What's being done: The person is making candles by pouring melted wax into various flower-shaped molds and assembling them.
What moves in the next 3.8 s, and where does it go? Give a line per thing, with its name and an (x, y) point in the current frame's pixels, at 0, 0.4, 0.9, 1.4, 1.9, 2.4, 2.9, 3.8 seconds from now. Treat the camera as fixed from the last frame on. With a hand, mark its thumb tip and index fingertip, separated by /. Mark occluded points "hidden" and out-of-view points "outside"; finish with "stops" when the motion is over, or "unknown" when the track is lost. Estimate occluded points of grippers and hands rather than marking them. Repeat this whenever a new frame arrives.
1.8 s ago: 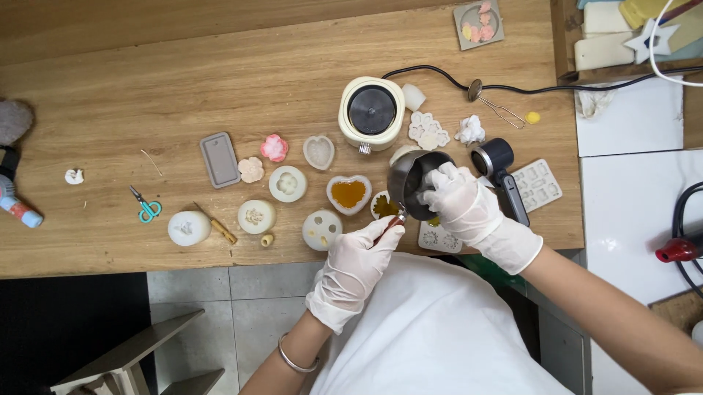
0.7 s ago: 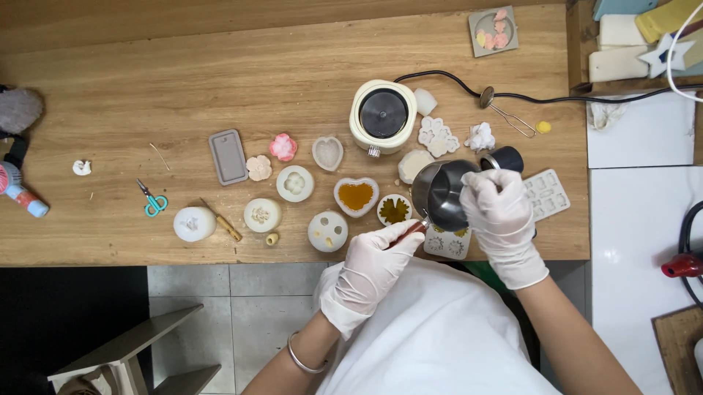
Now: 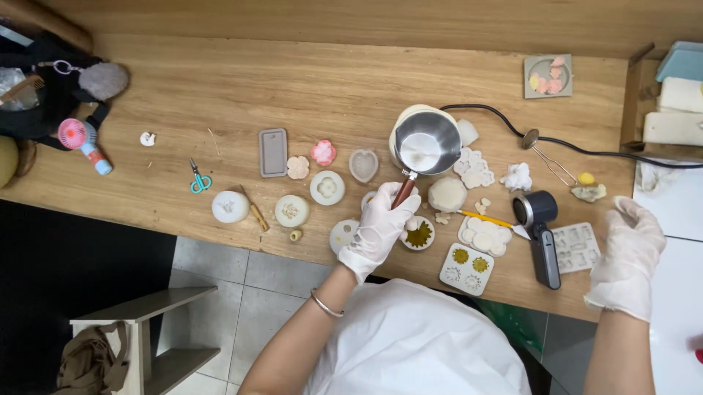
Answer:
steel melting pot with wooden handle: (426, 143) (422, 131) (406, 139) stops
flat peach wax flower: (298, 167) (298, 167) (294, 169) (292, 170) (401, 129) (403, 142) stops
left hand: (415, 198)/(411, 191) (418, 179)/(413, 178) (300, 178)/(302, 159) (299, 187)/(300, 159) (410, 150)/(411, 103) (374, 148)/(371, 128) (337, 259)/(327, 227) (385, 235)/(387, 227)
right hand: (608, 214)/(619, 201) (595, 233)/(591, 226) (545, 241)/(542, 233) (491, 254)/(493, 242) (493, 277)/(494, 265) (507, 282)/(508, 267) (458, 251)/(460, 239) outside

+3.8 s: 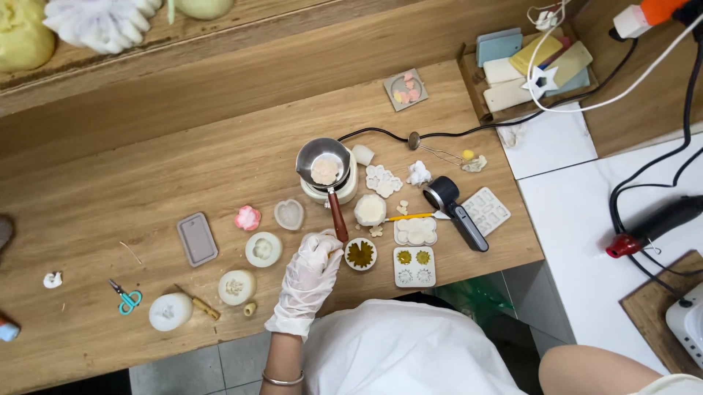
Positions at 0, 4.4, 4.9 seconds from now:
right hand: (582, 360)/(554, 384) (537, 40)/(553, 31) (494, 64)/(508, 44)

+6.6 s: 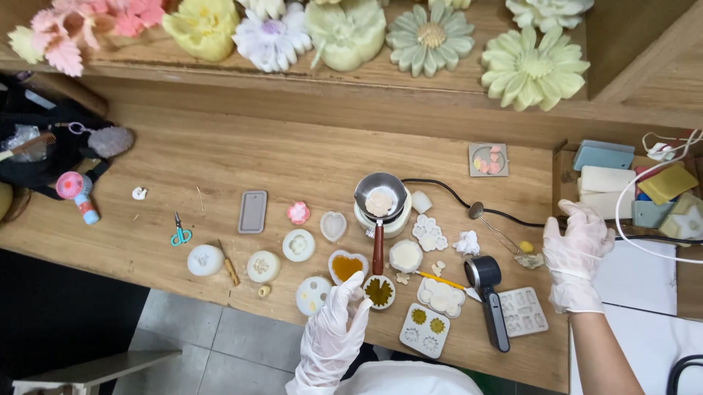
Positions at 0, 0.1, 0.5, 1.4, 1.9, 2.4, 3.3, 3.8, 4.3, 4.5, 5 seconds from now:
white wax flower: hidden hidden outside outside (431, 97) (376, 254) (370, 323) (372, 305) (371, 302) (372, 308) (372, 310)
left hand: (365, 307)/(359, 280) (352, 303)/(338, 268) (312, 267)/(291, 230) (268, 175)/(253, 127) (277, 204)/(269, 133) (339, 267)/(361, 234) (355, 315)/(366, 296) (347, 296)/(361, 277) (342, 296)/(337, 280) (340, 301)/(335, 290) (333, 283)/(366, 280)
right hand: (545, 223)/(559, 207) (541, 226)/(553, 213) (468, 217)/(473, 197) outside (315, 118)/(318, 16) (367, 273)/(366, 243) (363, 325)/(366, 323) (393, 303)/(387, 310) (360, 314)/(369, 274) (361, 311)/(367, 279) (370, 300)/(368, 295)

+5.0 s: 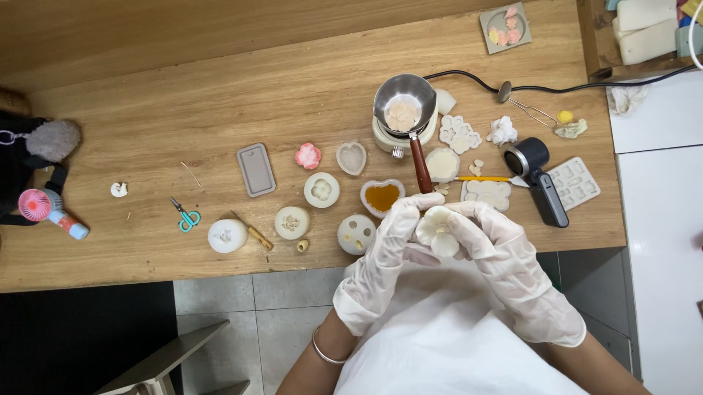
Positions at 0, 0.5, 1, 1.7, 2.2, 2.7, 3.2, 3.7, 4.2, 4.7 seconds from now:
white wax flower: (439, 230) (447, 221) hidden hidden hidden hidden hidden hidden (410, 85) (395, 71)
left hand: (417, 216)/(440, 202) (426, 200)/(430, 214) (429, 200)/(432, 211) (403, 48)/(413, 71) (397, 53)/(423, 64) (398, 48)/(422, 60) (403, 54)/(419, 71) (414, 52)/(435, 62) (360, 49)/(402, 72) (393, 68)/(383, 50)
right hand: (451, 221)/(440, 217) (465, 203)/(435, 215) (438, 218)/(437, 239) (418, 70)/(415, 86) (417, 48)/(418, 66) (425, 36)/(408, 64) (432, 41)/(415, 74) (432, 35)/(417, 63) (467, 27)/(430, 42) (589, 13)/(553, 19)

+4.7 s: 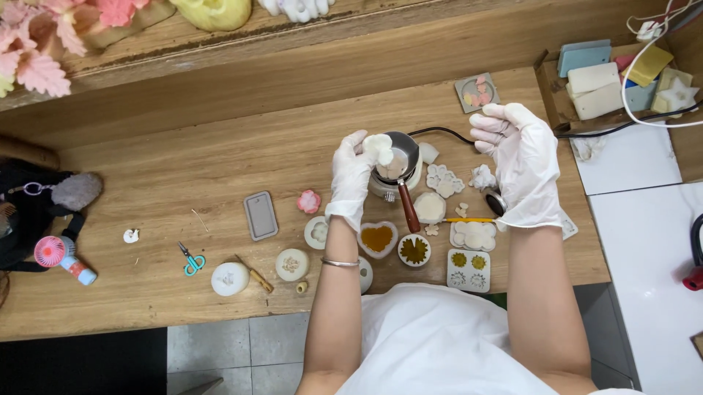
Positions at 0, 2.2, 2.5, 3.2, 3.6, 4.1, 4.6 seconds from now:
white wax flower: (378, 149) (396, 160) stops
left hand: (375, 148)/(367, 134) (397, 200)/(385, 211) (397, 204)/(380, 208) (288, 197)/(322, 191) (275, 250)/(261, 226) (313, 261)/(302, 228) (314, 236)/(299, 215)

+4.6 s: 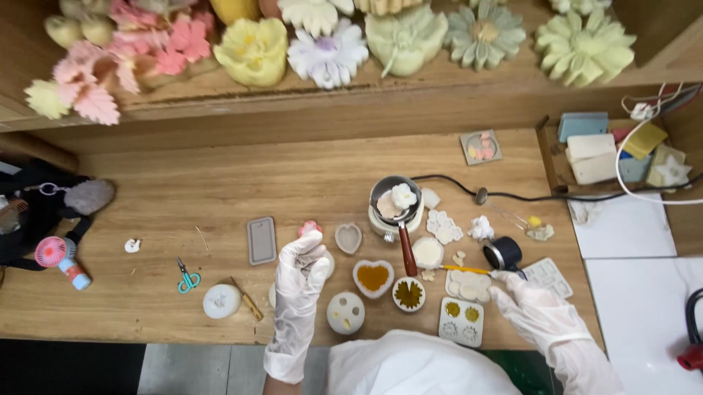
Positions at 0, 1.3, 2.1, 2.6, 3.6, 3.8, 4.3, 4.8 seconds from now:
metal spoon with wire handle: (500, 208) (500, 208) (500, 208) (500, 208) (493, 200) (499, 173) (411, 215) (404, 211)
left hand: (327, 262)/(314, 239) (383, 87)/(373, 83) (389, 303)/(387, 293) (374, 294)/(377, 285) (372, 336)/(366, 329) (375, 325)/(371, 320) (418, 251)/(417, 252) (414, 251)/(422, 262)
right hand: (493, 292)/(495, 280) (459, 297)/(461, 284) (501, 291)/(504, 281) (500, 270)/(496, 260) (507, 211)/(517, 202) (510, 190)/(519, 185) (421, 222)/(419, 207) (407, 212)/(413, 207)

